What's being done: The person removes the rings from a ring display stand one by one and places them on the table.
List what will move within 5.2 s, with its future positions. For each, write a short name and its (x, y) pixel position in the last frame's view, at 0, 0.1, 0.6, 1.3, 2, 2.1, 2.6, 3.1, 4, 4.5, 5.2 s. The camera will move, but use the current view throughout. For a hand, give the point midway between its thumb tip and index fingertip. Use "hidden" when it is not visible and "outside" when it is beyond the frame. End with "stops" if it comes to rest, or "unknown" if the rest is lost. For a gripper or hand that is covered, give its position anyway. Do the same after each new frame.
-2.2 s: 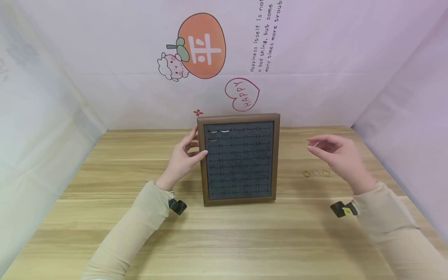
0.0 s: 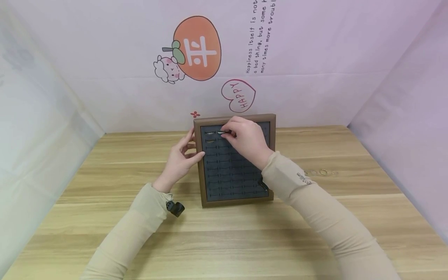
shiny silver ring: (221, 133) (221, 133) (221, 133) (231, 140) (270, 153) (279, 155) (303, 169) (307, 180) stops
right hand: (226, 133) (227, 133) (227, 134) (238, 142) (278, 156) (286, 158) (311, 171) (313, 182) (315, 174) (312, 159) (269, 149)

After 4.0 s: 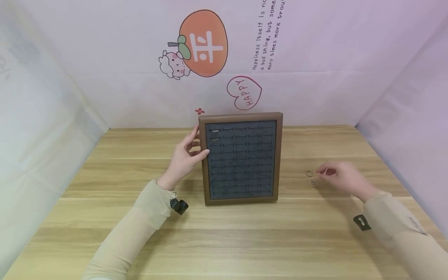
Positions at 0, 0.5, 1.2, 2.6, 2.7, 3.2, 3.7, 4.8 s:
right hand: (321, 175) (318, 160) (274, 149) (221, 142) (220, 142) (221, 142) (221, 142) (228, 147)

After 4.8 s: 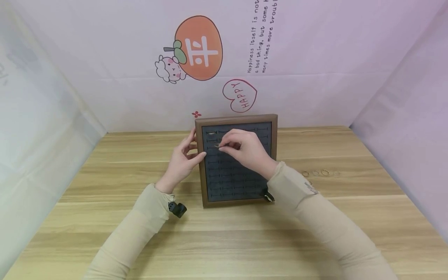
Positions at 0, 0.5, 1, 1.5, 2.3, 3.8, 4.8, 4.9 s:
thin dark gold ring: (218, 147) (243, 150) (271, 151) (304, 158) (318, 180) stops
right hand: (224, 148) (249, 153) (279, 154) (311, 161) (327, 182) (310, 153) (238, 133) (233, 133)

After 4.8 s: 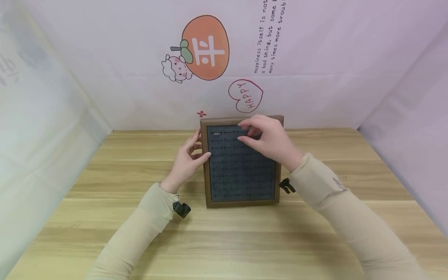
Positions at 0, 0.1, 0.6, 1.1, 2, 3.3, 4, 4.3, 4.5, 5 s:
pale gold ring: (216, 134) (216, 134) (216, 134) (216, 134) (217, 134) (243, 144) (285, 157) (312, 160) (326, 165) (335, 178)
right hand: (243, 134) (238, 133) (223, 136) (223, 135) (223, 136) (250, 146) (292, 158) (321, 164) (333, 169) (342, 180)

